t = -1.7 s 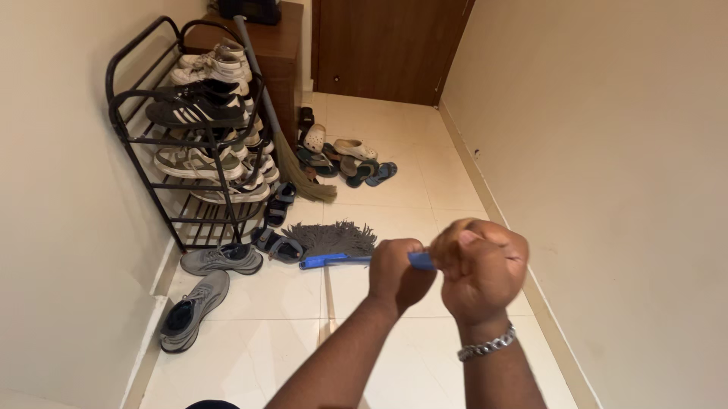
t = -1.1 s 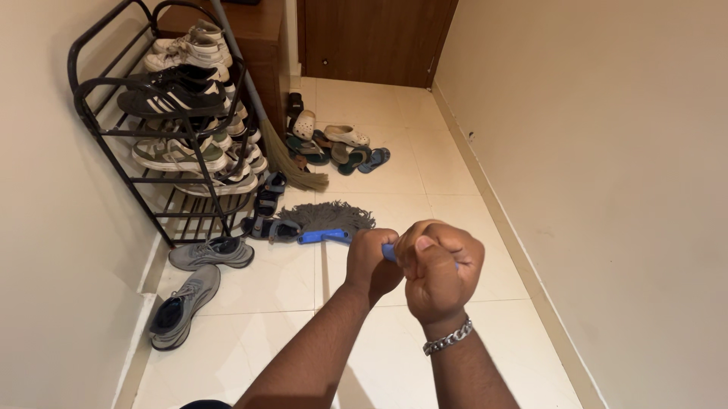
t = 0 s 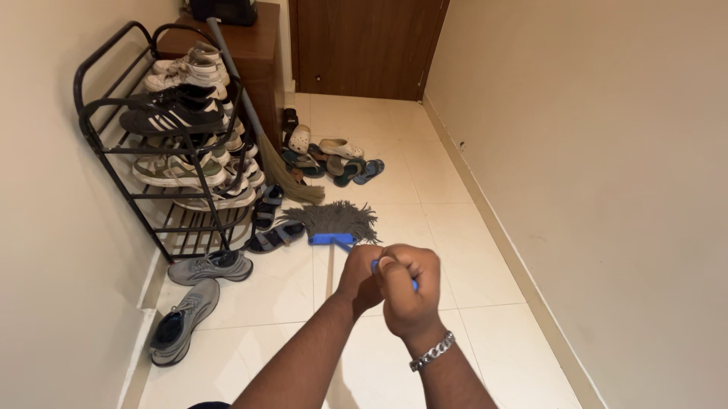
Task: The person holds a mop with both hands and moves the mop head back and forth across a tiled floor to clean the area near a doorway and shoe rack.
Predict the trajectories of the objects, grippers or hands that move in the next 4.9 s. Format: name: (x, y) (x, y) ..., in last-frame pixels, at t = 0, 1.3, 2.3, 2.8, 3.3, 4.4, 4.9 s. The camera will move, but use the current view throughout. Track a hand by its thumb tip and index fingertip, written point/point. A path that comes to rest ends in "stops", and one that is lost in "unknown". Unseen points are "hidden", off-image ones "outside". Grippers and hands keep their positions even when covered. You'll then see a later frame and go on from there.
blue-handled mop with grey strings: (333, 236) (342, 234) (350, 228) (370, 266) (375, 249) (383, 225) (376, 261)
dark sandal with grey straps: (275, 237) (284, 249) stops
left hand: (400, 267)/(388, 279) (389, 256)/(382, 265) (398, 248)/(390, 254) (450, 257)/(436, 273) (436, 247)/(433, 256) (433, 256)/(418, 263) (451, 269)/(438, 278)
right hand: (388, 264)/(402, 291) (370, 261)/(382, 287) (388, 236)/(395, 261) (454, 215)/(459, 254) (433, 243)/(416, 270) (427, 253)/(430, 271) (464, 254)/(461, 280)

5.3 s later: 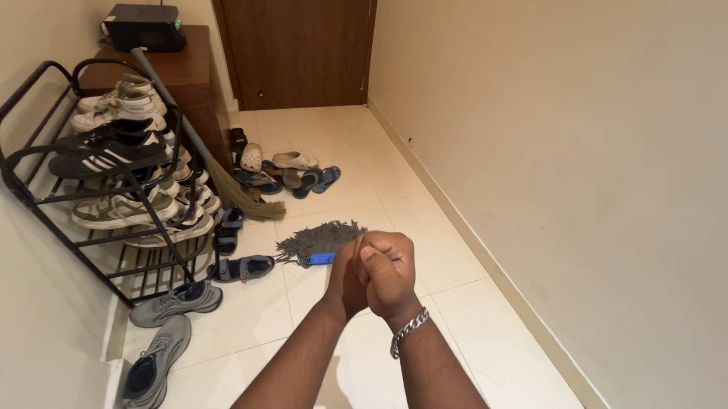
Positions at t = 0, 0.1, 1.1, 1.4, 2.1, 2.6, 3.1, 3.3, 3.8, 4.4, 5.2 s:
blue-handled mop with grey strings: (322, 254) (321, 254) (329, 234) (326, 258) (323, 258) (321, 230) (327, 227) (329, 240) (316, 266) (318, 238) (330, 227)
left hand: (389, 259)/(376, 264) (386, 261)/(374, 271) (372, 251)/(376, 255) (415, 254)/(401, 267) (393, 257)/(381, 272) (372, 271)/(355, 273) (374, 265)/(357, 276) (388, 263)/(377, 274) (404, 246)/(388, 270) (373, 276)/(351, 282) (385, 263)/(361, 277)
right hand: (366, 256)/(373, 278) (362, 255)/(369, 276) (365, 268)/(353, 270) (419, 235)/(402, 221) (387, 234)/(390, 269) (356, 265)/(362, 289) (356, 267)/(365, 288) (374, 255)/(381, 283) (402, 216)/(402, 253) (345, 285)/(363, 298) (368, 280)/(385, 290)

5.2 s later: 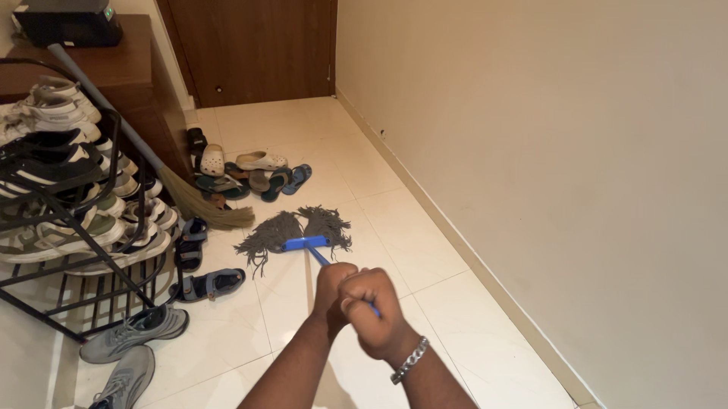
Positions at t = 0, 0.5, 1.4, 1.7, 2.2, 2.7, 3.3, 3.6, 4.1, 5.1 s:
blue-handled mop with grey strings: (305, 242) (348, 277) (360, 249) (363, 230) (363, 220) (367, 262) (361, 261) (363, 232) (361, 211) (400, 258)
left hand: (368, 274)/(343, 291) (429, 272)/(415, 289) (422, 274)/(404, 286) (407, 283)/(386, 285) (393, 277)/(379, 279) (434, 285)/(426, 292) (430, 291)/(418, 302) (413, 288)/(391, 289) (404, 268)/(386, 268) (477, 280)/(464, 291)
right hand: (351, 307)/(371, 316) (422, 276)/(439, 301) (411, 282)/(428, 299) (397, 291)/(410, 305) (373, 292)/(394, 302) (422, 286)/(444, 306) (423, 304)/(444, 319) (404, 301)/(422, 313) (394, 272)/(409, 282) (488, 274)/(494, 300)

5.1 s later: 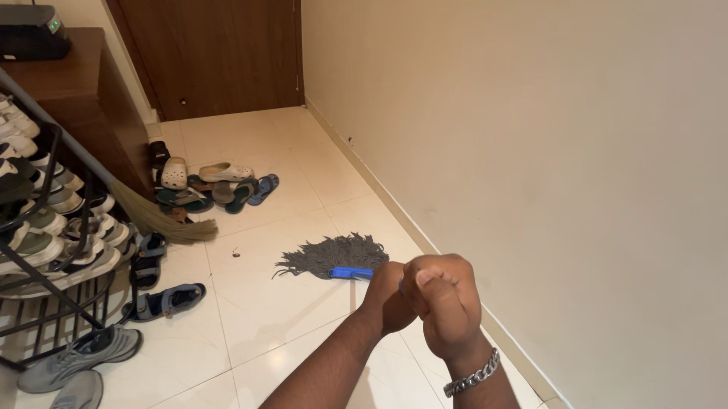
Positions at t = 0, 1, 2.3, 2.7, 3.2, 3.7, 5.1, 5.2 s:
blue-handled mop with grey strings: (347, 269) (356, 227) (367, 257) (364, 233) (366, 210) (372, 217) (392, 231) (391, 234)
left hand: (431, 287)/(420, 299) (411, 289)/(393, 289) (454, 302)/(431, 308) (431, 282)/(407, 291) (397, 274)/(388, 276) (405, 294)/(393, 292) (432, 294)/(407, 296) (431, 296)/(405, 299)
right hand: (424, 280)/(434, 307) (405, 301)/(412, 313) (465, 312)/(476, 325) (422, 302)/(434, 313) (385, 299)/(395, 308) (393, 303)/(405, 313) (411, 311)/(418, 327) (408, 317)/(413, 335)

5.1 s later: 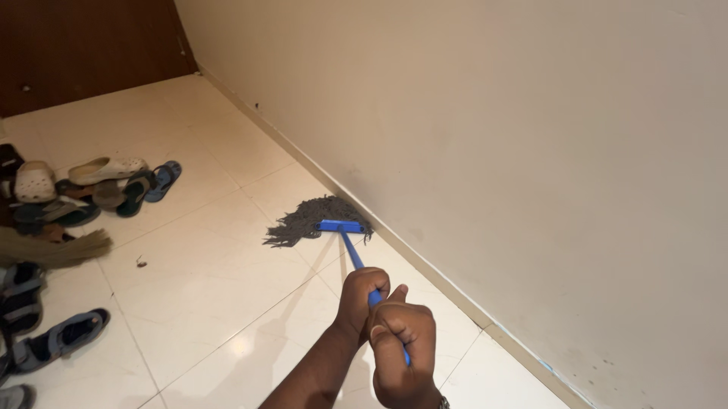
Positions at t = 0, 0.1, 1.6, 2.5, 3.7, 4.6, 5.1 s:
blue-handled mop with grey strings: (340, 227) (340, 231) (371, 262) (307, 290) (318, 236) (294, 215) (281, 235)
left hand: (401, 291)/(371, 300) (400, 294)/(369, 304) (412, 299)/(385, 320) (370, 300)/(355, 309) (357, 278)/(344, 281) (335, 281)/(313, 292) (327, 285)/(306, 293)
right hand: (379, 333)/(392, 353) (376, 343)/(387, 364) (383, 357)/(399, 379) (333, 342)/(358, 377) (327, 306)/(345, 323) (291, 332)/(309, 340) (280, 321)/(309, 326)

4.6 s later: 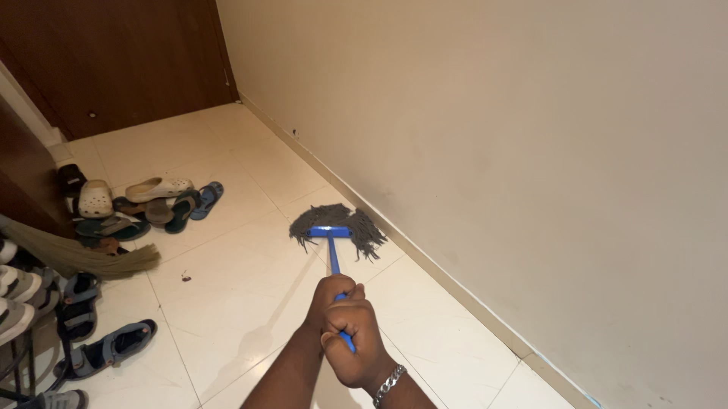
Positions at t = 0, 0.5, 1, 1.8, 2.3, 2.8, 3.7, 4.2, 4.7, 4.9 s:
blue-handled mop with grey strings: (331, 233) (320, 251) (289, 300) (282, 261) (279, 272) (251, 337) (258, 279) (232, 330) (203, 345) (190, 343)
left hand: (363, 294)/(343, 304) (356, 298)/(337, 304) (350, 309)/(334, 319) (323, 307)/(305, 318) (330, 287)/(323, 295) (339, 255)/(335, 278) (321, 266)/(322, 275) (331, 249)/(323, 275) (304, 259)/(303, 275) (295, 263)/(282, 244)
right hand: (331, 337)/(347, 346) (325, 327)/(349, 333) (318, 345)/(342, 367) (277, 360)/(304, 364) (291, 319)/(313, 334) (309, 234)/(324, 270) (290, 301)/(312, 316) (309, 230)/(333, 261) (221, 236)/(256, 282) (184, 265)/(233, 295)

